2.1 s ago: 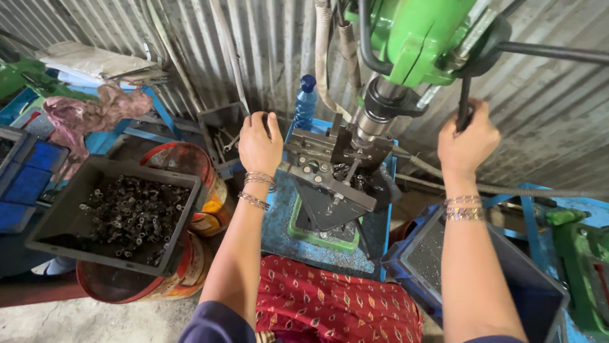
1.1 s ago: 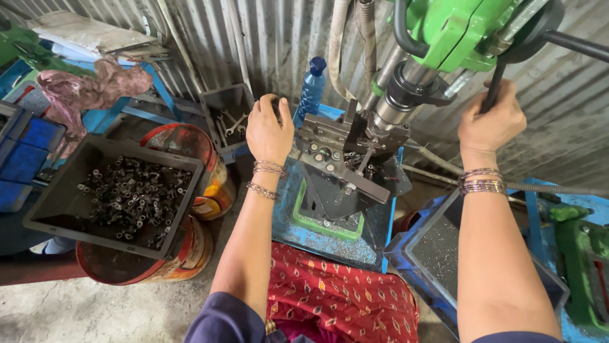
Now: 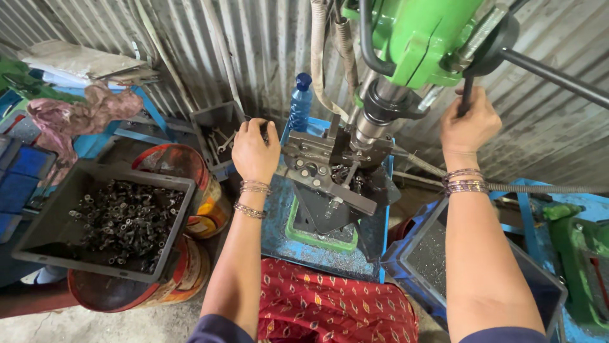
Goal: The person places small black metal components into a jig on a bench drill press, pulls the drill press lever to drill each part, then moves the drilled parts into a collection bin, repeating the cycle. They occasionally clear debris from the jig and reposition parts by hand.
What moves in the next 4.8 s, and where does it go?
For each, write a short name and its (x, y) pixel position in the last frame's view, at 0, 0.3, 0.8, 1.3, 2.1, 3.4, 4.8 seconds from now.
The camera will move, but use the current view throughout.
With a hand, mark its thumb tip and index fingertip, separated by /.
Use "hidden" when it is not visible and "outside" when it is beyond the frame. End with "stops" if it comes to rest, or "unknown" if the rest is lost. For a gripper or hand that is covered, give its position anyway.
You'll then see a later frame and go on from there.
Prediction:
black spoked drill press feed handle: (467, 91) (462, 91) (464, 91) (464, 83) (458, 101) (452, 101) (453, 102)
silver jig clamp lever: (281, 170) (281, 170) (281, 171) (280, 169) (259, 204) stops
left hand: (271, 123)/(264, 126) (270, 123)/(263, 123) (273, 125)/(263, 125) (269, 123)/(259, 121) (335, 170)/(332, 154) (312, 197)/(305, 194) (319, 217)/(308, 204)
right hand: (461, 100)/(460, 92) (457, 98)/(458, 92) (462, 96)/(459, 87) (454, 82)/(455, 78) (454, 139)/(449, 137) (447, 138)/(445, 136) (448, 141)/(445, 141)

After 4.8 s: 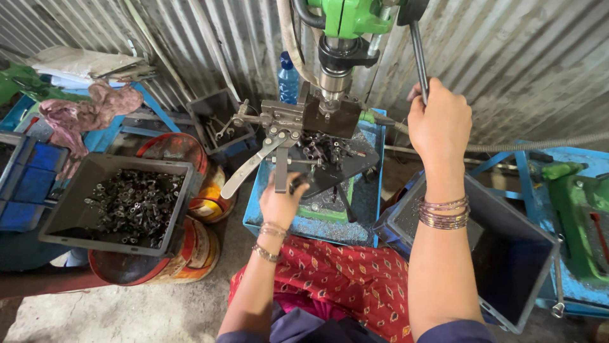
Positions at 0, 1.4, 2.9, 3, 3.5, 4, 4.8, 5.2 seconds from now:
black spoked drill press feed handle: (420, 57) (421, 58) (437, 48) (436, 48) stops
silver jig clamp lever: (243, 173) (243, 173) (266, 141) (264, 141) stops
handful of small black metal parts: (297, 183) (357, 164) (235, 97) stops
left hand: (309, 186)/(298, 175) (346, 137)/(353, 140) (242, 95)/(227, 82) (241, 95)/(227, 82) (240, 97)/(228, 87) stops
right hand: (419, 97)/(416, 97) (420, 97)/(417, 98) (431, 66)/(430, 61) (431, 65)/(430, 59) (431, 65)/(428, 61) (429, 61)/(428, 59) (430, 60)/(427, 56) (431, 58)/(426, 54)

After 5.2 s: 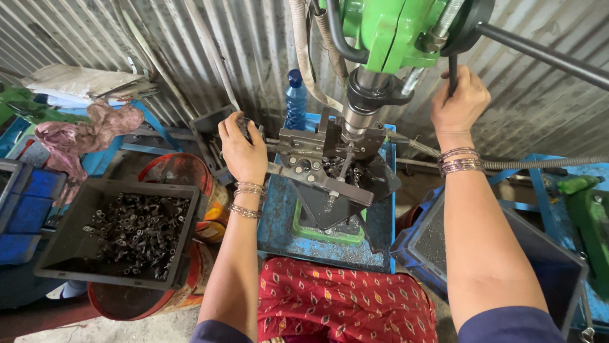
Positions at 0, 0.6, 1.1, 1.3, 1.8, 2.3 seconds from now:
black spoked drill press feed handle: (453, 70) (452, 69) (453, 62) (445, 68) (448, 87) (420, 93)
silver jig clamp lever: (272, 168) (272, 167) (272, 167) (266, 164) (256, 196) (256, 196)
handful of small black metal parts: (244, 126) (244, 126) (244, 126) (229, 128) (290, 185) (331, 159)
left hand: (251, 122)/(239, 113) (252, 122)/(241, 115) (249, 122)/(237, 112) (240, 123)/(221, 115) (281, 177)/(279, 165) (326, 147)/(340, 139)
right hand: (452, 80)/(448, 76) (451, 75)/(448, 73) (449, 56)/(449, 53) (443, 75)/(444, 68) (447, 122)/(447, 117) (426, 136)/(429, 129)

